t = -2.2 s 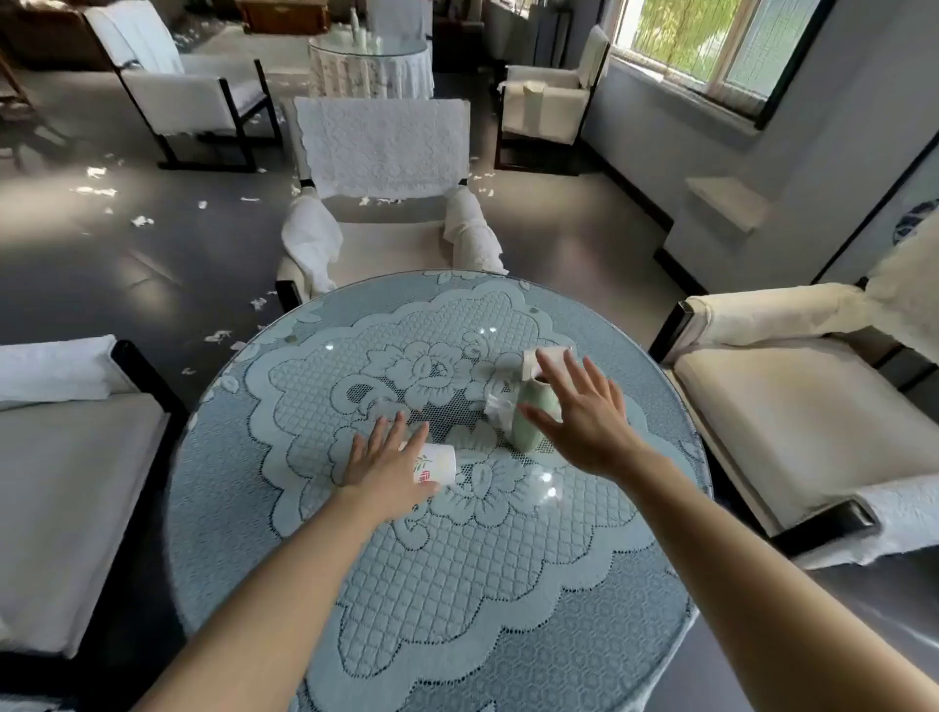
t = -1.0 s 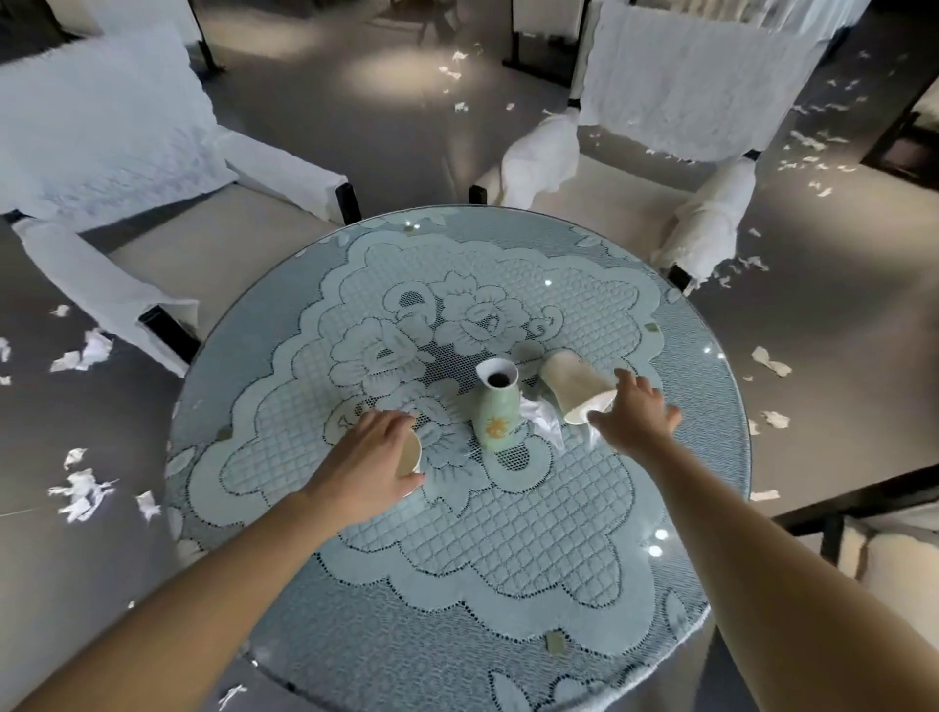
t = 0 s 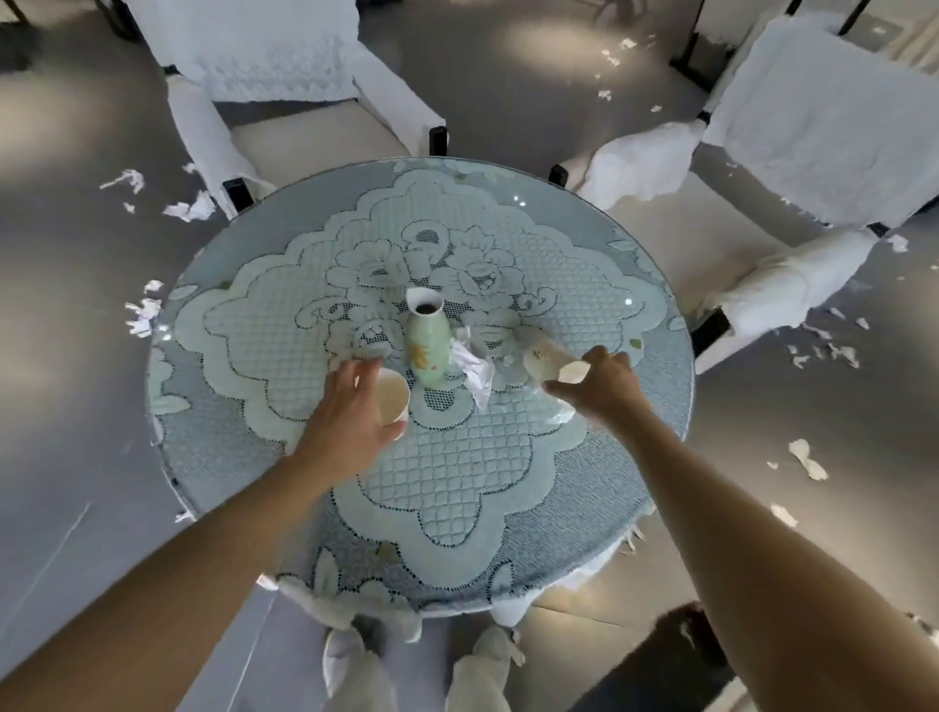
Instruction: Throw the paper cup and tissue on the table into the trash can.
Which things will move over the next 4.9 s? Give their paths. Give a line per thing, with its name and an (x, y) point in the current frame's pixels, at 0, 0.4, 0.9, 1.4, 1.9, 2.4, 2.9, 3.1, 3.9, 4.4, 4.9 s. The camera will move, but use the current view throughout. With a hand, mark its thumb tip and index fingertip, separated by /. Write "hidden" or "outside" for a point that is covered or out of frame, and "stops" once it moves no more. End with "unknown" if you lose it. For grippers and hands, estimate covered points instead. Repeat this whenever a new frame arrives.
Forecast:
white paper cup: (389, 399) (392, 404) (381, 406) (383, 402) (391, 402) (392, 401) (393, 405) (397, 414) (437, 428) (752, 391) outside
dented white paper cup: (555, 367) (489, 438) (481, 437) (481, 437) (481, 437) (481, 437) (481, 437) (481, 437) (503, 435) (843, 440) outside
crumpled white tissue: (472, 367) (472, 367) (472, 367) (479, 366) (537, 374) (522, 380) (516, 361) (490, 391) (499, 412) (849, 411) outside
left hand: (407, 421)/(382, 351) (407, 424)/(375, 361) (397, 423)/(364, 358) (400, 429)/(370, 364) (407, 424)/(379, 358) (404, 427)/(382, 359) (407, 429)/(383, 362) (407, 439)/(389, 370) (447, 455)/(438, 371) (747, 429)/(767, 358) outside
right hand: (542, 386)/(583, 363) (469, 455)/(493, 383) (483, 380)/(487, 313) (487, 366)/(478, 358) (534, 375)/(538, 366) (513, 366)/(526, 355) (510, 363)/(515, 354) (487, 392)/(487, 384) (475, 434)/(530, 381) (835, 420)/(897, 403) outside

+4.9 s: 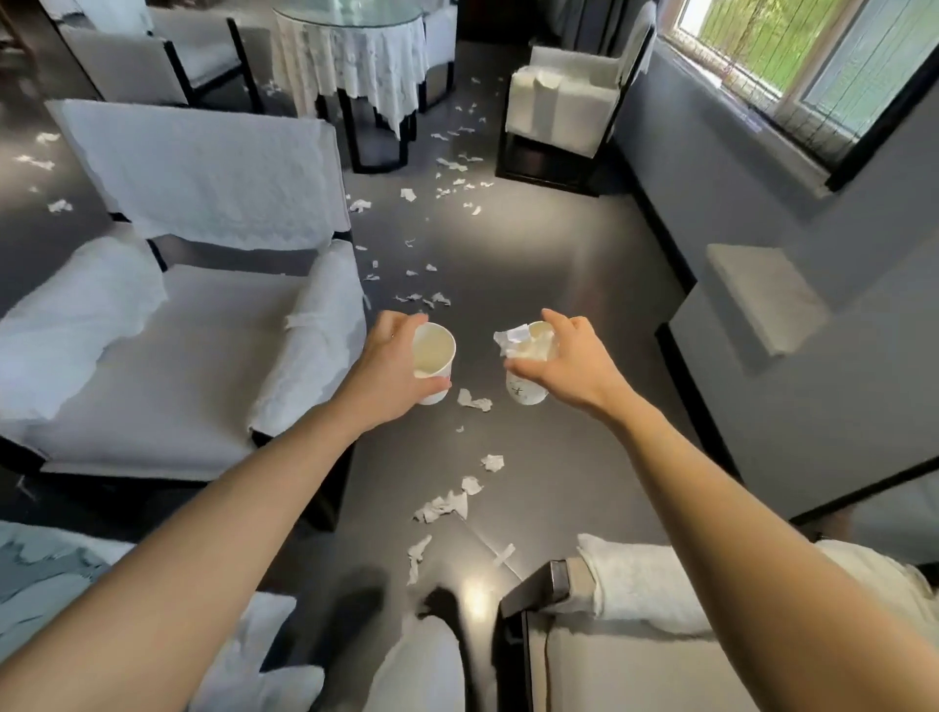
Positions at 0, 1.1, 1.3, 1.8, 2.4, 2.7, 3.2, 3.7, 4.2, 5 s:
white paper cup: (433, 358) (478, 47) (459, 33) outside outside outside outside outside outside (550, 22)
dented white paper cup: (528, 367) (503, 62) (487, 46) (465, 10) outside outside outside outside outside (553, 23)
crumpled white tissue: (514, 341) (502, 47) (483, 34) (458, 2) outside outside outside outside outside (553, 22)
left hand: (450, 381)/(425, 315) (485, 57)/(477, 37) (467, 41)/(457, 24) (446, 4)/outside outside outside outside outside outside (549, 23)/(553, 21)
right hand: (506, 359)/(544, 309) (494, 48)/(512, 38) (478, 35)/(492, 27) (457, 3)/(467, 3) outside outside outside outside outside (551, 17)/(557, 24)

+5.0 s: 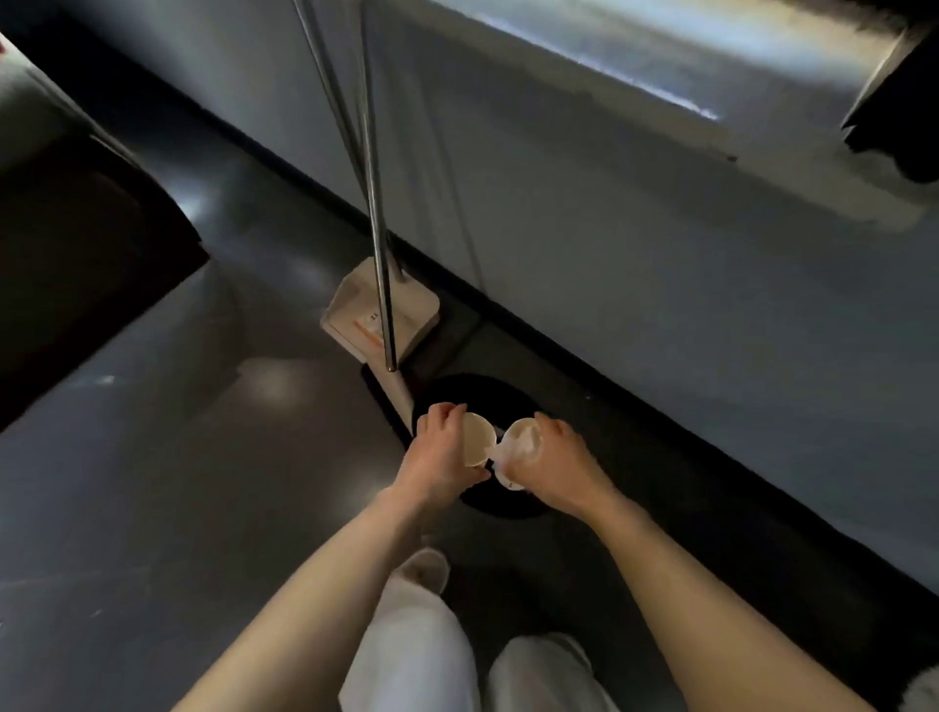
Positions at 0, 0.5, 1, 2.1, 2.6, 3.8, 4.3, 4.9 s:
left hand: (490, 470)/(460, 396) (546, 397)/(553, 304) unknown
right hand: (492, 457)/(530, 420) (575, 383)/(641, 342) unknown

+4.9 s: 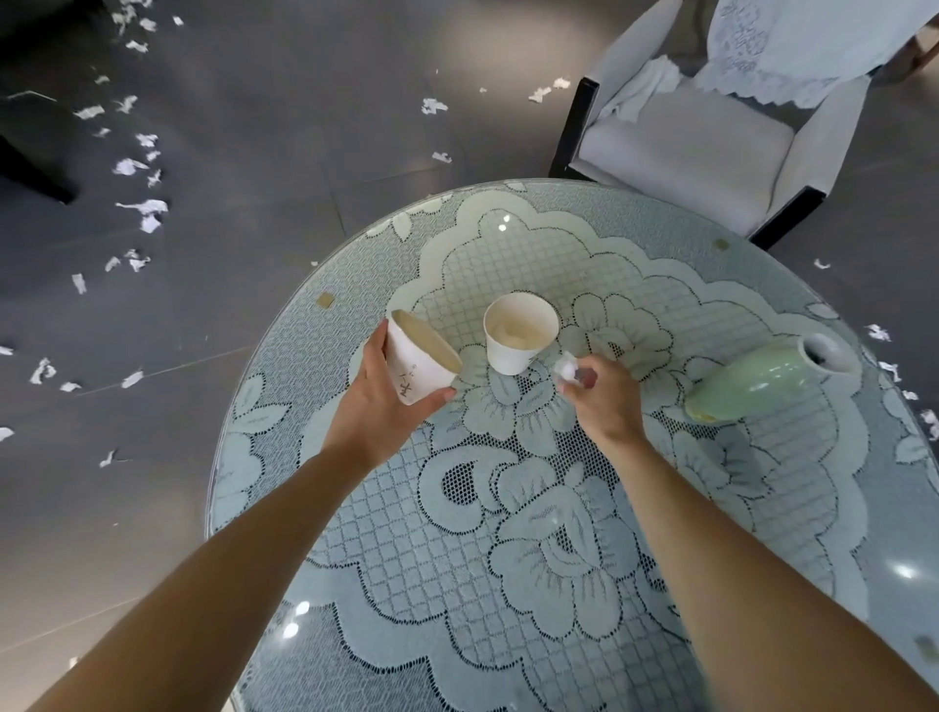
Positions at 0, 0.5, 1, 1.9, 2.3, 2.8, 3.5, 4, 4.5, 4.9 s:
flattened white paper cup: (420, 357) (423, 358) (446, 369) hidden hidden hidden hidden hidden hidden hidden
white paper cup: (519, 332) (519, 332) (549, 366) hidden hidden hidden hidden hidden hidden hidden
left hand: (454, 394)/(385, 320) (456, 391)/(390, 326) (482, 409)/(411, 319) unknown
right hand: (558, 380)/(568, 375) (507, 335)/(539, 271) (531, 393)/(576, 332) unknown

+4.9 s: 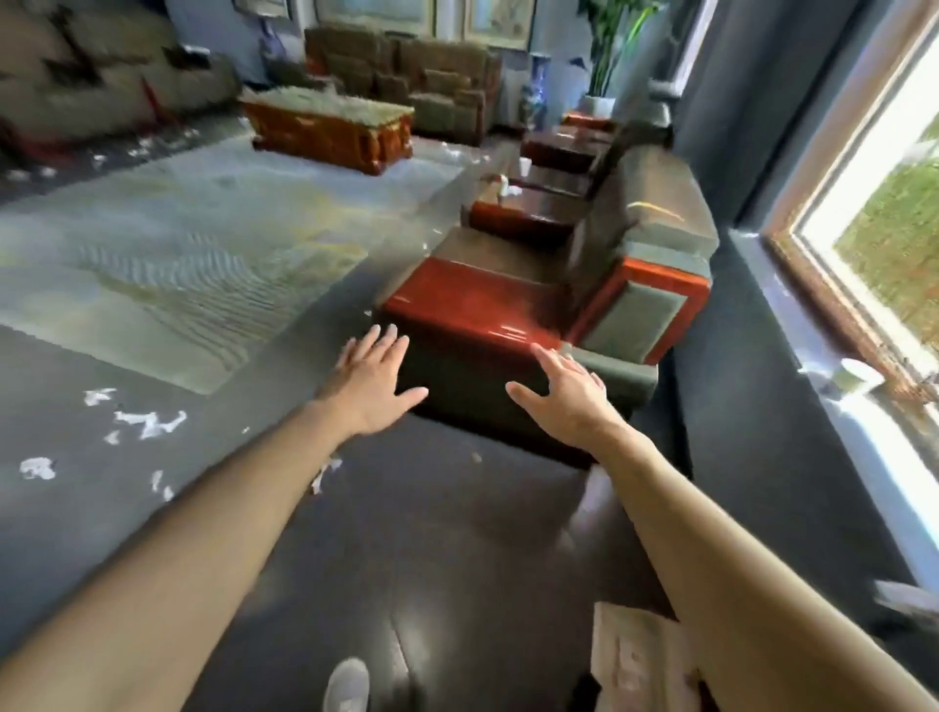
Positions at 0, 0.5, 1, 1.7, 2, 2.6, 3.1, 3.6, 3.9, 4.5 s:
creased white paper cup: (503, 186) (503, 186) (503, 186) (503, 186) (503, 186) (503, 186) (503, 186) (506, 177) (508, 167) (516, 151)
torn white tissue: (514, 191) (514, 191) (514, 191) (514, 191) (514, 191) (514, 191) (514, 191) (516, 189) (516, 201) (529, 163)
left hand: (424, 380)/(400, 325) (321, 190)/(306, 154) (341, 103)/(330, 81) (383, 100)/(387, 85) (425, 107)/(432, 97) (484, 130)/(494, 127) (494, 179)/(510, 179) (503, 175)/(517, 168) (506, 169)/(516, 158) (515, 153)/(522, 142)
right hand: (509, 380)/(534, 338) (354, 179)/(374, 157) (368, 103)/(389, 95) (399, 100)/(417, 95) (436, 108)/(453, 108) (486, 143)/(499, 149) (514, 176)/(508, 188) (519, 174)/(515, 183) (515, 189)/(514, 193) (529, 154)/(529, 156)

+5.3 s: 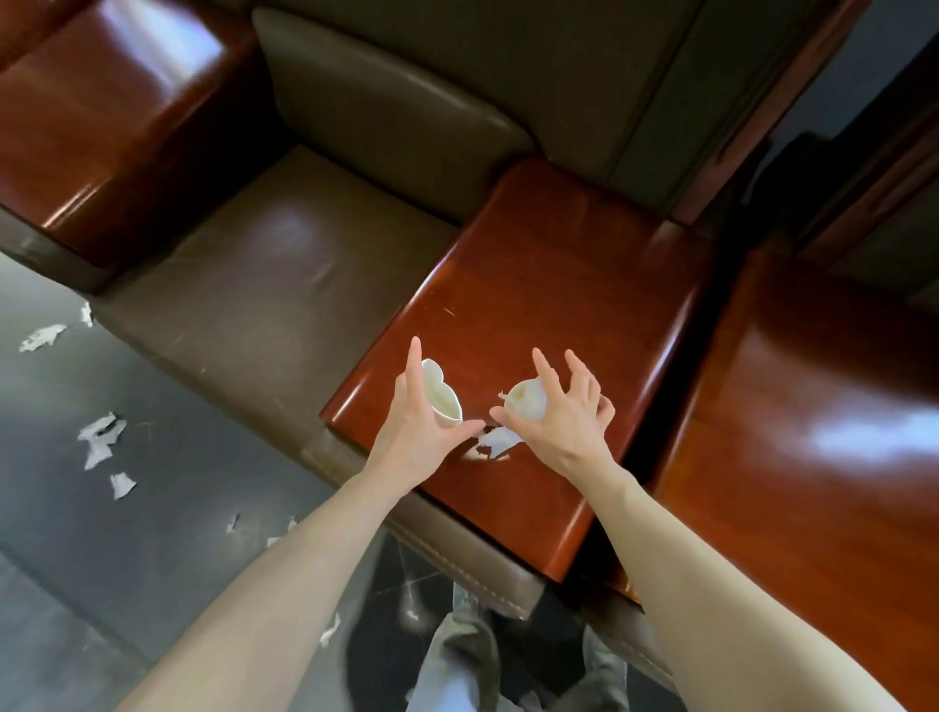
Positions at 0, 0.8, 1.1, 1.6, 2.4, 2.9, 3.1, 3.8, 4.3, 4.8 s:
creased white paper cup: (440, 393) (865, 450) outside hidden hidden hidden hidden outside outside hidden
white paper cup: (527, 402) outside outside hidden hidden hidden hidden outside outside hidden
torn white tissue: (500, 436) outside outside hidden hidden hidden hidden outside outside hidden
left hand: (487, 415)/(418, 331) (931, 567)/(874, 374) outside unknown
right hand: (497, 400)/(536, 347) outside outside unknown

